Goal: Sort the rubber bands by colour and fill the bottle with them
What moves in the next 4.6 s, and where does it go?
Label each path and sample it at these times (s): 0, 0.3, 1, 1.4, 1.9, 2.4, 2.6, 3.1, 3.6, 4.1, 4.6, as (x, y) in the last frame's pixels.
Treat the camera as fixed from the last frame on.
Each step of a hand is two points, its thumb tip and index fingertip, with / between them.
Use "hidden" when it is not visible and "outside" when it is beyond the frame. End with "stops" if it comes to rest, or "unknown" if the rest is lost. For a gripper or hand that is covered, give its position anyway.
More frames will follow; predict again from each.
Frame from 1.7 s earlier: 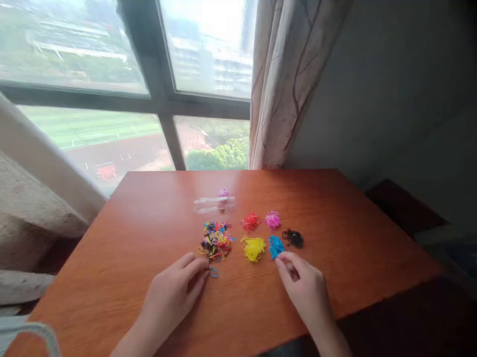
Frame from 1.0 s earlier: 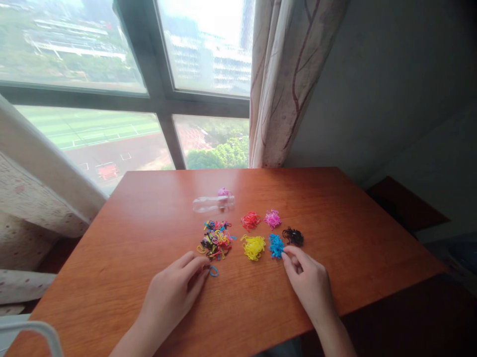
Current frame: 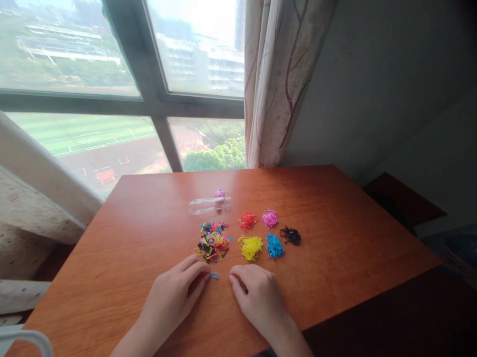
blue rubber band: (214, 276) (226, 265) hidden hidden hidden hidden hidden hidden hidden hidden hidden
left hand: (206, 274)/(209, 278) (217, 261)/(222, 264) (274, 246)/(273, 247) (220, 238)/(223, 236) (199, 246)/(206, 235) (200, 253)/(206, 249) (195, 250)/(200, 248) (198, 252)/(205, 245) (196, 256)/(214, 243) (199, 250)/(208, 240) (198, 251)/(206, 242)
right hand: (237, 277)/(232, 283) (236, 276)/(231, 282) (240, 282)/(233, 282) (236, 276)/(230, 282) (234, 273)/(230, 257) (217, 264)/(214, 239) (218, 267)/(209, 250) (224, 263)/(218, 256) (223, 263)/(218, 259) (222, 263)/(218, 265) (226, 259)/(221, 261)

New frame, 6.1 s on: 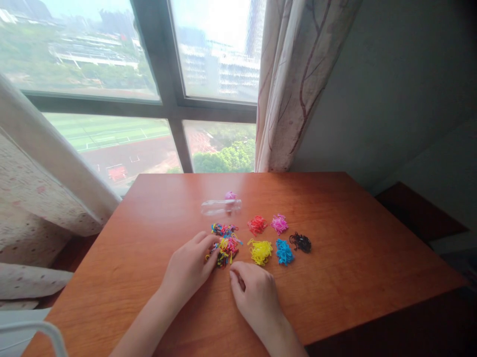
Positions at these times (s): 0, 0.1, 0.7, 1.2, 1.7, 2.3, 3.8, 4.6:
yellow rubber band: hidden hidden hidden hidden (216, 245) (245, 245) hidden hidden
left hand: (216, 249)/(220, 247) (217, 248)/(220, 248) (214, 248)/(218, 246) (216, 249)/(218, 251) (216, 250)/(216, 252) (237, 246)/(241, 249) (208, 250)/(210, 251) (207, 257)/(210, 260)
right hand: (238, 273)/(232, 280) (238, 273)/(233, 280) (237, 274)/(232, 280) (238, 274)/(234, 282) (237, 274)/(233, 281) (238, 281)/(233, 287) (238, 278)/(233, 282) (238, 264)/(234, 270)

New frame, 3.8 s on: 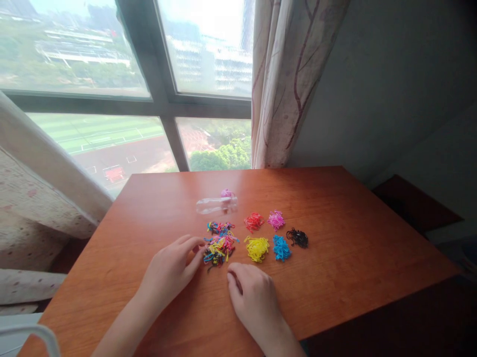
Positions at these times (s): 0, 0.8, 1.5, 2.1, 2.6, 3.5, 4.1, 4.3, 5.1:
yellow rubber band: hidden (228, 257) (228, 258) (249, 260) (263, 248) hidden hidden hidden hidden
blue rubber band: hidden hidden hidden hidden hidden hidden (206, 259) (207, 257) (281, 246)
left hand: (204, 249)/(205, 250) (203, 256)/(206, 259) (203, 256)/(206, 257) (202, 256)/(206, 259) (201, 257)/(205, 259) (200, 260)/(205, 260) (201, 261)/(205, 264) (201, 258)/(204, 261) (277, 249)/(276, 248)
right hand: (235, 276)/(229, 280) (235, 262)/(231, 268) (235, 265)/(231, 270) (256, 267)/(252, 270) (267, 250)/(264, 252) (236, 274)/(229, 279) (235, 275)/(230, 282) (235, 276)/(230, 283) (237, 283)/(229, 284)

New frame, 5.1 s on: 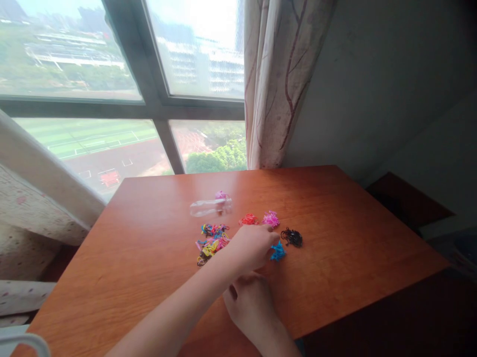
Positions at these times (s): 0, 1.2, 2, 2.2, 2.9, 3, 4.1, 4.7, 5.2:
red rubber band: hidden (220, 259) (219, 265) (217, 267) (249, 232) (252, 226) hidden hidden hidden
red rubber band: hidden hidden hidden hidden hidden hidden (213, 253) (246, 220) hidden
left hand: (272, 249)/(271, 249) (197, 260)/(202, 261) (200, 262)/(206, 259) (212, 272)/(219, 267) (205, 266)/(209, 268) (205, 265)/(209, 268) (207, 256)/(213, 256) (246, 217)/(248, 218) (241, 216)/(243, 215)
right hand: (232, 285)/(224, 287) (225, 265)/(222, 264) (226, 263)/(222, 272) (221, 266)/(216, 273) (251, 234)/(248, 237) (255, 226)/(252, 229) (227, 277)/(220, 281) (227, 270)/(221, 270) (226, 269)/(221, 270)

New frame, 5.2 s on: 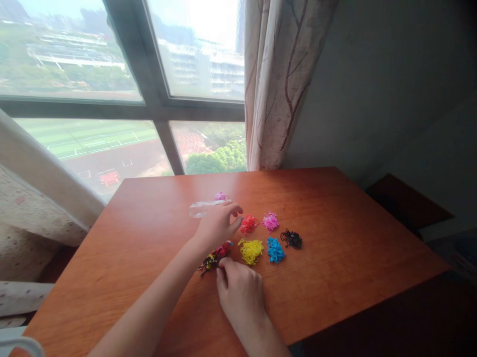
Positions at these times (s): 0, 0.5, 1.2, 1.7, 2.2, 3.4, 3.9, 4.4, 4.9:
blue rubber band: hidden (219, 265) (280, 257) (279, 257) hidden hidden hidden hidden hidden
yellow rubber band: hidden hidden hidden hidden hidden (207, 253) (207, 255) (244, 247) (245, 248)
left hand: (241, 218)/(242, 216) (201, 255)/(203, 254) (196, 265)/(201, 264) (196, 266)/(201, 264) (197, 268)/(201, 269) (202, 260)/(205, 259) (202, 258)/(206, 260) (243, 248)/(245, 253) (239, 250)/(242, 254)
right hand: (225, 271)/(220, 271) (228, 273)/(223, 278) (283, 261)/(281, 265) (283, 262)/(281, 264) (239, 273)/(234, 279) (229, 278)/(226, 287) stops

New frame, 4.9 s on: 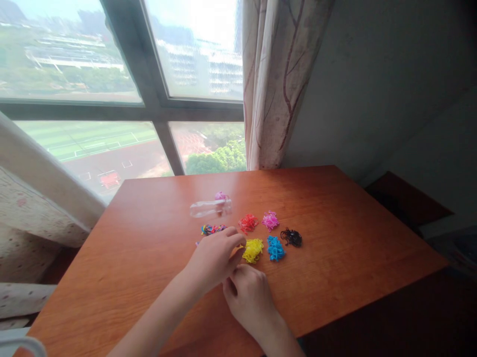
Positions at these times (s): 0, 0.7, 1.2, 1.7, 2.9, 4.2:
left hand: (240, 248)/(243, 252) (237, 245)/(239, 252) (199, 260)/(201, 263) (200, 264)/(203, 267) (201, 267)/(204, 267) (199, 263)/(202, 264)
right hand: (232, 278)/(228, 285) (230, 277)/(226, 283) (231, 275)/(226, 281) (223, 256)/(218, 252) (269, 251)/(266, 253) (229, 272)/(223, 282)

